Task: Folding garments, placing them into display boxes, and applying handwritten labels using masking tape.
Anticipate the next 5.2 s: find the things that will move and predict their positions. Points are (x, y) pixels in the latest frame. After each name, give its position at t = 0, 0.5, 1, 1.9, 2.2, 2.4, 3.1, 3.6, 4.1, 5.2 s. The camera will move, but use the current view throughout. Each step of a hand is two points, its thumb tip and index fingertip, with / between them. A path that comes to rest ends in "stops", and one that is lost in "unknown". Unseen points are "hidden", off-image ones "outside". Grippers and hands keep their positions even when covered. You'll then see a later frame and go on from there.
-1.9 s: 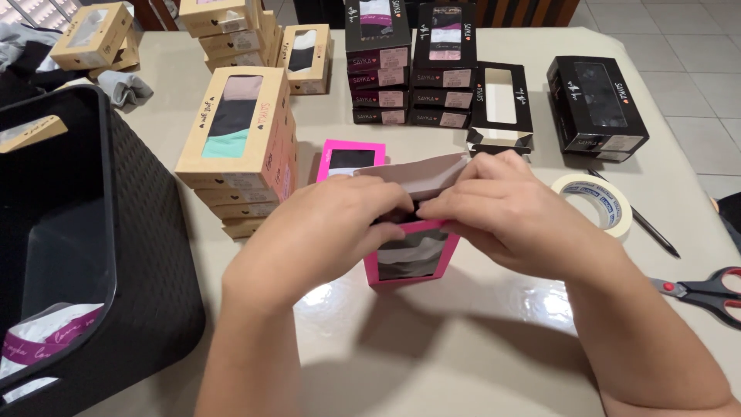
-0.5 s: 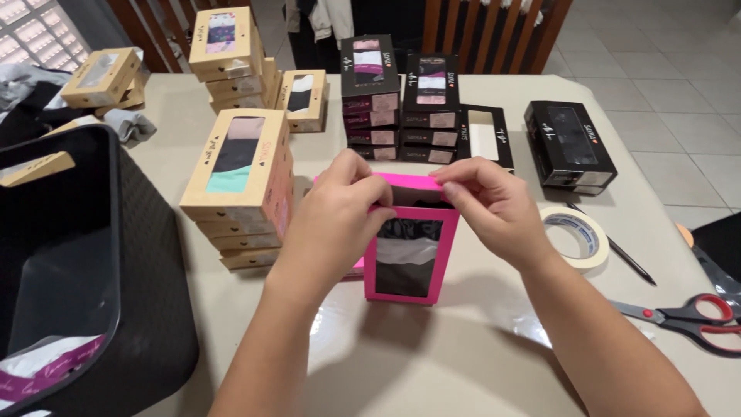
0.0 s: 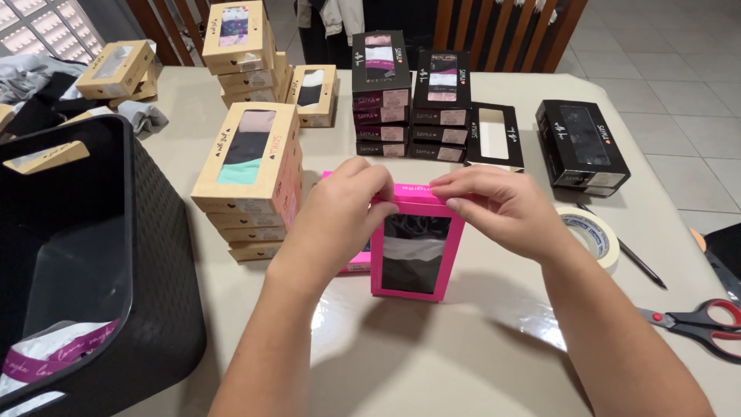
pink window display box: (415, 243) (413, 234) (433, 201) (356, 208) stops
roll of masking tape: (582, 240) (582, 240) (582, 240) (582, 240) (582, 240) (579, 246) (505, 322) (520, 349) (530, 374) (560, 365)
black ballpoint pen: (628, 251) (628, 251) (628, 251) (628, 251) (628, 251) (628, 251) (620, 244) (694, 266) (656, 348) (672, 350)
left hand: (388, 207)/(386, 200) (374, 196)/(377, 184) (307, 163)/(311, 154) (369, 312)/(380, 253) (470, 354)/(463, 335) (516, 311)/(529, 304) (513, 346)/(483, 343) (513, 399)/(511, 388) outside/(540, 376) (584, 415)/(574, 375)
right hand: (450, 200)/(435, 190) (443, 214)/(432, 166) (469, 160)/(468, 143) (469, 255)/(471, 222) (599, 277)/(591, 248) (578, 271)/(565, 259) (639, 265)/(633, 255) (656, 276)/(656, 271) (598, 372)/(591, 378) (594, 385)/(591, 376)

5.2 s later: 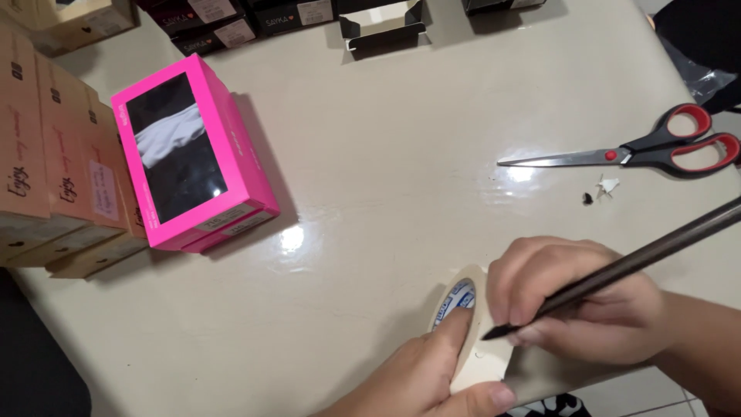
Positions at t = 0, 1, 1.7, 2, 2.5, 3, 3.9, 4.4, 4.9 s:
black ballpoint pen: (625, 266) (695, 306) (695, 288) (698, 284) (700, 283) (699, 284) (704, 223) (701, 216) (699, 207)
left hand: (509, 389)/(503, 298) (517, 391)/(501, 322) (523, 391)/(503, 328) (522, 390)/(500, 323) (521, 393)/(498, 329) (521, 396)/(499, 326) (520, 402)/(489, 326) (518, 404)/(485, 322) (515, 403)/(480, 330)
right hand: (521, 333)/(516, 323) (520, 351)/(535, 366) (518, 339)/(536, 357) (519, 338)/(539, 355) (518, 332)/(538, 351) (525, 331)/(540, 352) (539, 335)/(532, 333) (541, 337)/(535, 332) (538, 330)/(534, 323)

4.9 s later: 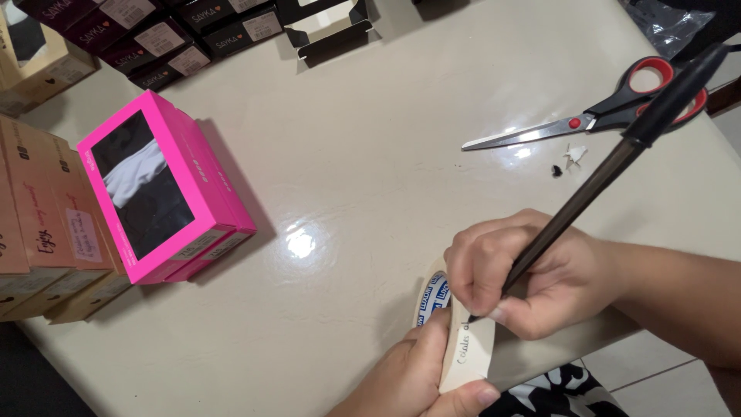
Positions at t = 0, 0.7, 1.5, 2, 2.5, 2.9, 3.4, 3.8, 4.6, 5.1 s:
roll of masking tape: (453, 324) (454, 324) (453, 324) (453, 323) (454, 322) (454, 322) (440, 311) (441, 317) stops
black ballpoint pen: (600, 182) (596, 175) (583, 168) (581, 166) (584, 162) (586, 164) (631, 242) (628, 301) (632, 275) (632, 271)
left hand: (492, 389)/(463, 317) (494, 388)/(464, 315) (495, 389)/(462, 319) (493, 389)/(464, 322) (495, 384)/(463, 320) (496, 387)/(462, 326) (476, 365)/(455, 284) (483, 374)/(462, 294) stops
right hand: (490, 317)/(488, 310) (496, 312)/(494, 308) (497, 298)/(488, 295) (493, 296)/(488, 292) (491, 291)/(489, 287) (490, 292)/(493, 287) (502, 309)/(497, 315) (499, 357)/(499, 361) (491, 346)/(500, 349) (498, 337)/(501, 342)

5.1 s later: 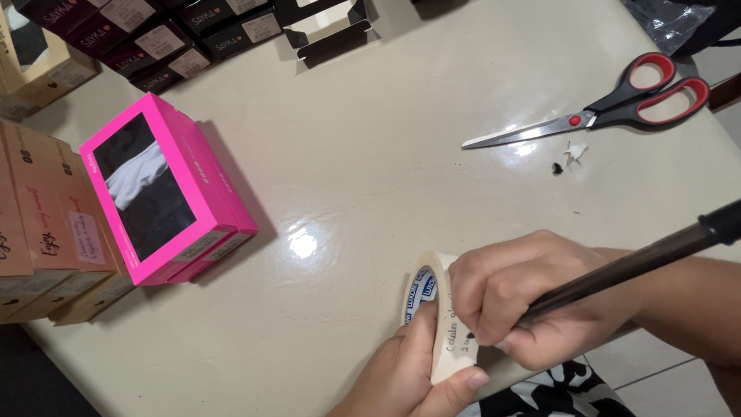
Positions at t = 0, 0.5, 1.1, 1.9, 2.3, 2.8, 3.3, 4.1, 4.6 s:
black ballpoint pen: (625, 268) (628, 266) (623, 229) (624, 209) (618, 193) (601, 183) (596, 176) (633, 188) (628, 186)
left hand: (482, 375)/(459, 296) (481, 373)/(456, 292) (482, 371)/(460, 296) (482, 371)/(458, 287) (481, 371)/(456, 290) (480, 374)/(456, 295) (476, 370)/(455, 294) (485, 372)/(466, 335) (487, 378)/(466, 326)
right hand: (492, 335)/(496, 340) (490, 328)/(495, 337) (489, 317)/(499, 327) (494, 322)/(495, 321) (493, 319)/(494, 318) (489, 308)/(488, 307) (484, 295)/(484, 295) (510, 305)/(502, 304) (508, 311)/(504, 309)

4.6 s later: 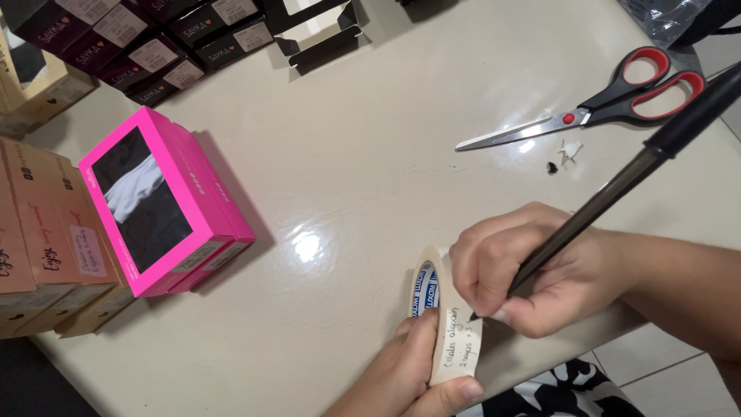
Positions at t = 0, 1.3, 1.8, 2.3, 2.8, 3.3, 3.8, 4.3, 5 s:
roll of masking tape: (445, 315) (445, 315) (446, 316) (447, 316) (447, 315) (447, 315) (445, 312) (369, 289) (364, 290)
black ballpoint pen: (611, 189) (603, 154) (607, 155) (608, 154) (611, 148) (613, 146) (582, 135) (404, 148) (394, 165)
left hand: (479, 383)/(461, 330) (477, 383)/(464, 311) (479, 386)/(460, 330) (482, 385)/(457, 325) (481, 384)/(462, 311) (483, 385)/(460, 320) (479, 379)/(469, 300) (402, 330)/(410, 304) (411, 332)/(411, 306)
right hand: (494, 317)/(492, 314) (490, 298)/(488, 295) (489, 304)/(491, 302) (489, 297)/(492, 296) (491, 293)/(494, 292) (490, 291)/(497, 289) (490, 268)/(482, 263) (467, 179)/(449, 150) (420, 312)/(411, 300)

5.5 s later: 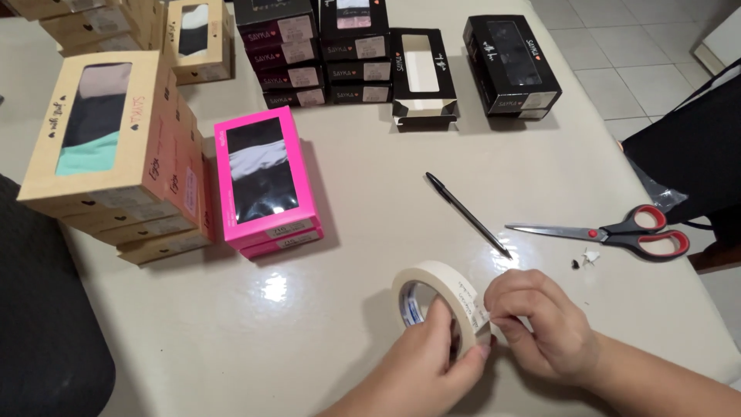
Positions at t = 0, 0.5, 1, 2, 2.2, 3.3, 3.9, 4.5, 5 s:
roll of masking tape: (440, 307) (452, 285) (520, 337) (483, 290) (476, 290) (481, 277) (500, 272) (549, 187) (537, 199)
handwritten masking tape label: (475, 306) (510, 311) (502, 387) (427, 296) (423, 297) (417, 296) (425, 285) (418, 280) (380, 242)
left hand: (484, 347)/(463, 329) (464, 348)/(459, 344) (496, 397)/(511, 371) (439, 297)/(430, 286) (434, 302)/(433, 291) (435, 289)/(433, 297) (431, 276)/(432, 280) (408, 300)/(433, 268) (375, 260)/(390, 228)
right hand: (503, 317)/(497, 314) (550, 312)/(541, 314) (539, 356)/(497, 299) (485, 327)/(490, 289) (474, 328)/(479, 295) (454, 316)/(461, 297) (471, 318)/(485, 296) (514, 204)/(525, 181) (400, 238)/(397, 227)

